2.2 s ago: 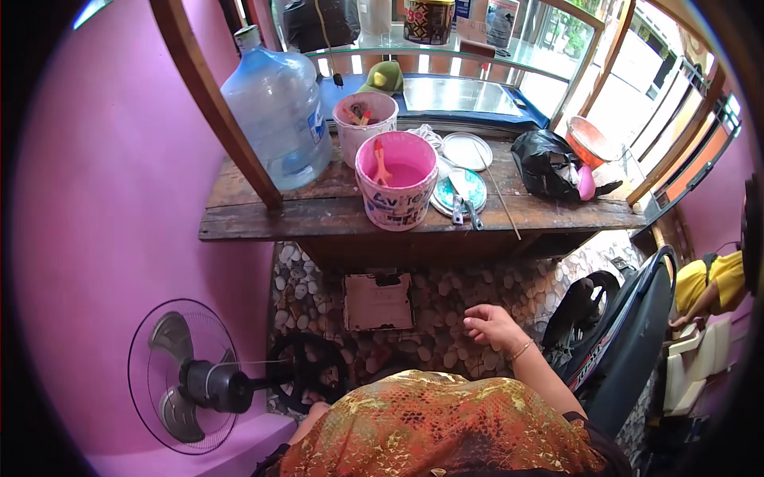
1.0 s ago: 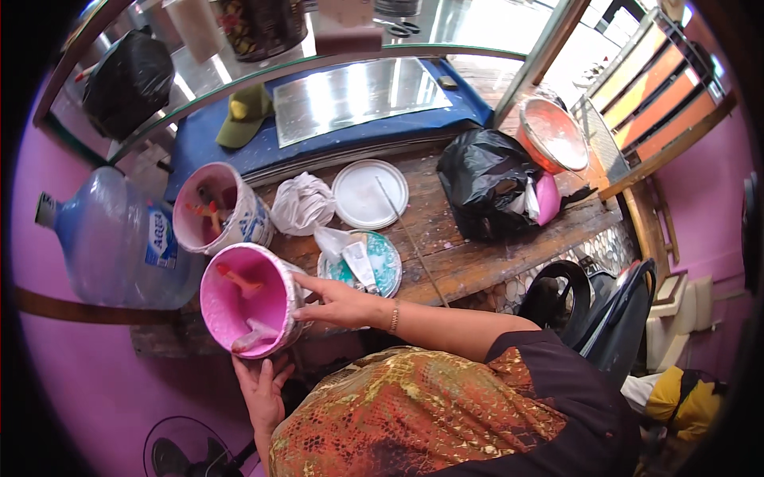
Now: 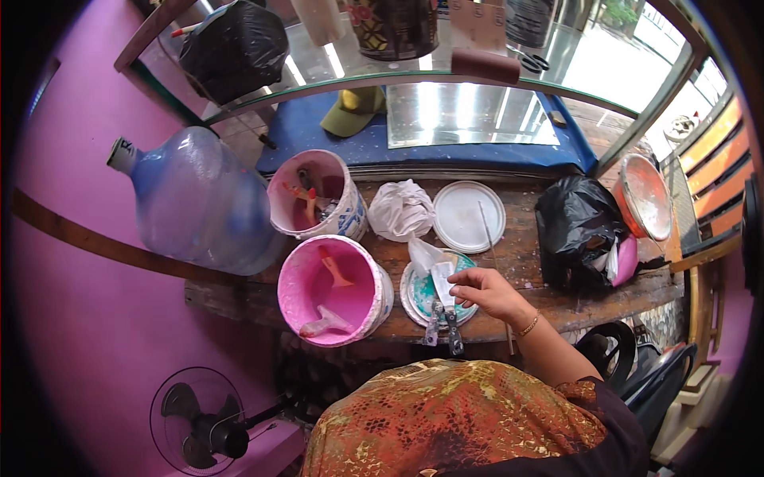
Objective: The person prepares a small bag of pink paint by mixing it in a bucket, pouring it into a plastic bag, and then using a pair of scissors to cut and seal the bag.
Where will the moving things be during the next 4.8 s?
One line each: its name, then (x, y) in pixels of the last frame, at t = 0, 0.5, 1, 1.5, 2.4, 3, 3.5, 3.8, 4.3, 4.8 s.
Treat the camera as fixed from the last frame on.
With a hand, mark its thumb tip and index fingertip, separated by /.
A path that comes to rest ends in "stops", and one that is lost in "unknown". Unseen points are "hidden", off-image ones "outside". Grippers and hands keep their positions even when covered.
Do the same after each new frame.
pink paint bucket: (334, 291) (334, 291) (334, 291) (334, 291) (313, 309) (288, 312) (297, 310) (286, 316) (292, 313) (291, 312)
white bucket with soaking tools: (316, 198) (314, 196) (329, 193) (352, 190) (327, 196) (307, 203) stops
small orange-handled paintbrush: (334, 270) (334, 270) (334, 270) (334, 270) (334, 270) (312, 297) (316, 286) (318, 279) hidden hidden
wide paint-covered paintbrush: (326, 323) (326, 323) (326, 323) (326, 323) (326, 323) (326, 323) (294, 327) (285, 324) stops
left hand: (345, 402)/(342, 401) (362, 422)/(360, 422) (372, 438)/(371, 440) (279, 319)/(295, 313) (276, 323)/(273, 311) (283, 332)/(266, 324) (294, 337)/(284, 338) (273, 328)/(267, 328) (284, 329)/(278, 325) (283, 329)/(274, 320)
right hand: (453, 291)/(448, 284) (336, 182)/(351, 193) (366, 203)/(363, 194) (395, 196)/(386, 186) (352, 187)/(353, 188) (302, 296)/(297, 290) (342, 290)/(344, 281) (300, 294)/(318, 280) (331, 309)/(340, 305) (336, 296)/(344, 294)

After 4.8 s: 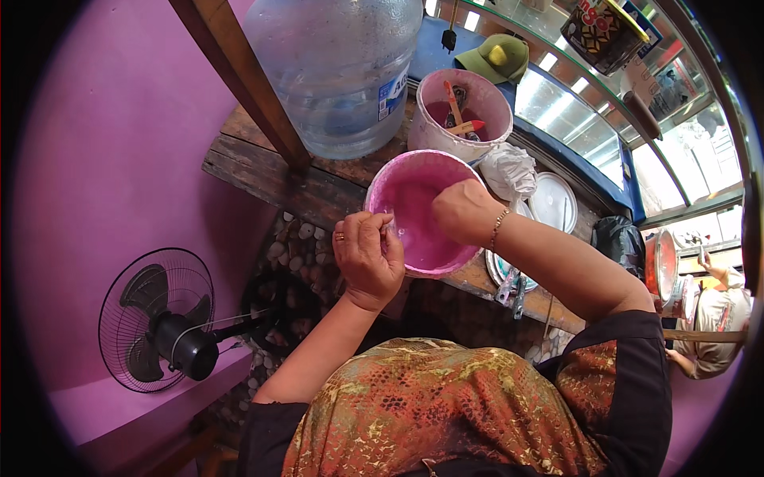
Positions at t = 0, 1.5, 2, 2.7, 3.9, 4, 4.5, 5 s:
left hand: (387, 231)/(386, 217) (388, 229)/(388, 217) (390, 228)/(390, 218) (387, 225)/(387, 215) (379, 242)/(375, 232) (381, 242)/(377, 232) (383, 240)/(381, 225) (384, 236)/(383, 223)
right hand: (444, 219)/(450, 220) (437, 233)/(441, 232) (441, 214)/(448, 215) (427, 224)/(434, 225) (430, 235)/(432, 237) (426, 216)/(428, 217) (430, 239)/(436, 237) (419, 247)/(427, 243)

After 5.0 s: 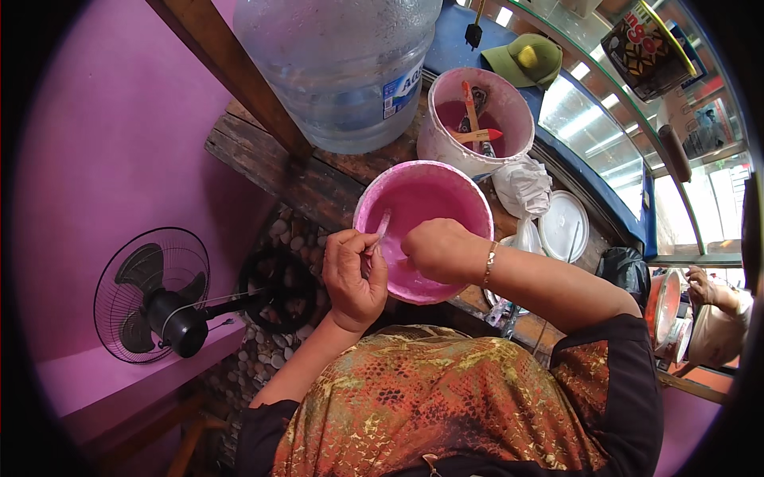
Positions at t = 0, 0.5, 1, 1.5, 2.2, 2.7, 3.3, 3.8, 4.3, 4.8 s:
wide paint-covered paintbrush: (380, 230) (377, 239) (377, 246) (384, 244) (383, 240) (385, 239) (382, 222) stops
crumpled white cloth: (522, 187) (522, 187) (522, 187) (522, 187) (526, 183) (528, 185) (566, 171) (659, 266) (653, 299) (701, 322)
teal-stained lids with putty knives: (506, 301) (506, 301) (506, 301) (506, 301) (506, 301) (506, 301) (506, 301) (506, 301) (506, 301) (536, 271)
left hand: (373, 249)/(372, 237) (364, 251)/(364, 241) (367, 248)/(366, 238) (365, 248)/(365, 234) (372, 258)/(364, 235) (368, 258)/(362, 236) (366, 252)/(361, 232) (370, 254)/(363, 233) (364, 254)/(360, 233) (362, 256)/(356, 233)
right hand: (412, 260)/(421, 256) (408, 228)/(416, 224) (417, 253)/(420, 254) (414, 254)/(419, 250) (512, 201)/(536, 203) (523, 176)/(549, 173) (560, 155)/(560, 154) (687, 262)/(693, 260) (676, 295)/(664, 304) (541, 284)/(550, 282)

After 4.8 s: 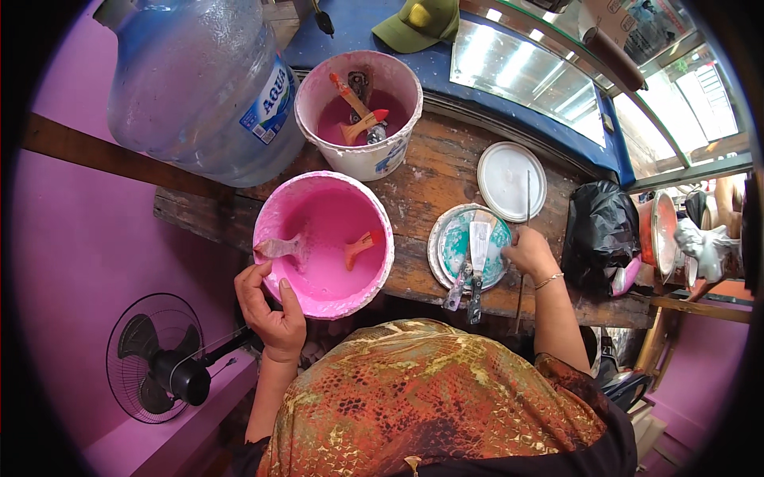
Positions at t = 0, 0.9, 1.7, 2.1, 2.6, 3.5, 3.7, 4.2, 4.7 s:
teal-stained lids with putty knives: (470, 248) (481, 239) (526, 183) stops
black plastic bag: (600, 234) (600, 234) (614, 234) (613, 231) (623, 236) (619, 251) stops
right hand: (506, 249)/(518, 242) (511, 240)/(508, 241) (603, 215)/(629, 206) (586, 218)/(584, 219) (574, 194)/(577, 194) (626, 278)/(630, 289) (617, 272)/(618, 284) (626, 262)/(632, 270) (634, 266)/(635, 274)

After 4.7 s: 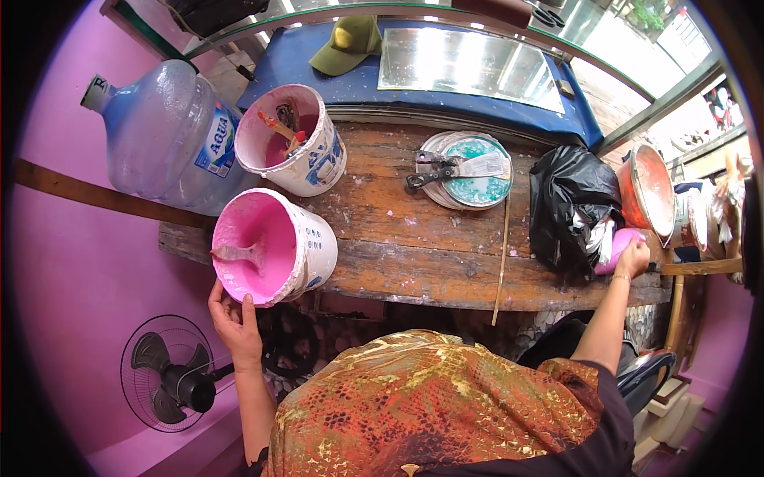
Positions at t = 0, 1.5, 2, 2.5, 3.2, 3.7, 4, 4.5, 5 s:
small orange-handled paintbrush: (295, 251) (295, 251) (295, 251) (286, 252) (274, 238) (286, 235) (286, 232) (289, 239) (320, 230)
wide paint-covered paintbrush: (240, 254) (240, 254) (240, 254) (240, 254) (240, 254) (245, 228) (246, 221) (242, 222) (268, 217)
small bag of pink paint: (618, 250) (411, 213) (423, 208) (412, 241) stops
left hand: (246, 296)/(222, 279) (260, 294)/(230, 278) (252, 282)/(226, 261) (252, 295)/(222, 279) (229, 328)/(213, 318) (254, 341)/(241, 332) (250, 356)/(239, 349) (255, 361)/(246, 353) (261, 361)/(253, 352)
right hand: (633, 236)/(636, 244) (437, 198)/(443, 200) (450, 201)/(459, 189) (260, 250)/(262, 225) (269, 232)/(270, 221) (258, 244)/(270, 228) (270, 232)/(278, 220) (265, 237)/(276, 231) (287, 218)/(300, 215)

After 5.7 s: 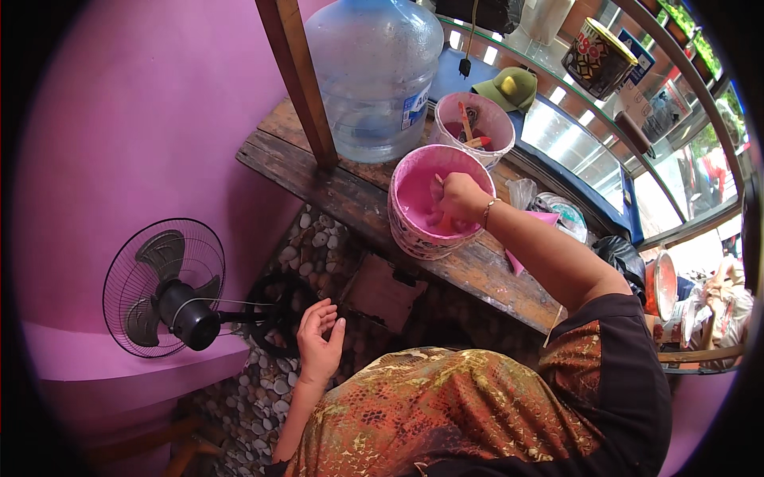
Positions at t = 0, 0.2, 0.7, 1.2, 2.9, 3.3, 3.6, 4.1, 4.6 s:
pink paint bucket: (439, 203) (439, 203) (439, 203) (439, 203) (439, 203) (439, 203) (439, 203) (438, 198) (458, 179)
small orange-handled paintbrush: (446, 221) (424, 214) (440, 224) hidden (465, 188) (467, 199) (467, 198) (466, 200) (454, 213)
wide paint-covered paintbrush: (439, 184) (427, 175) (427, 188) (421, 183) (501, 154) (493, 169) (493, 167) (496, 170) (489, 185)
left hand: (341, 320)/(334, 308) (342, 319)/(336, 306) (357, 308)/(349, 298) (377, 290)/(368, 278) (387, 255)/(382, 251) (390, 244)/(387, 240) (389, 242)/(384, 237) (395, 227)/(393, 234) (452, 220)/(428, 182)
right hand: (434, 203)/(443, 206) (423, 197)/(427, 198) (426, 213)/(439, 215) (416, 185)/(429, 193) (514, 172)/(507, 164) (507, 183)/(501, 175) (509, 182)/(502, 174) (508, 188)/(503, 176) (495, 212)/(490, 190)

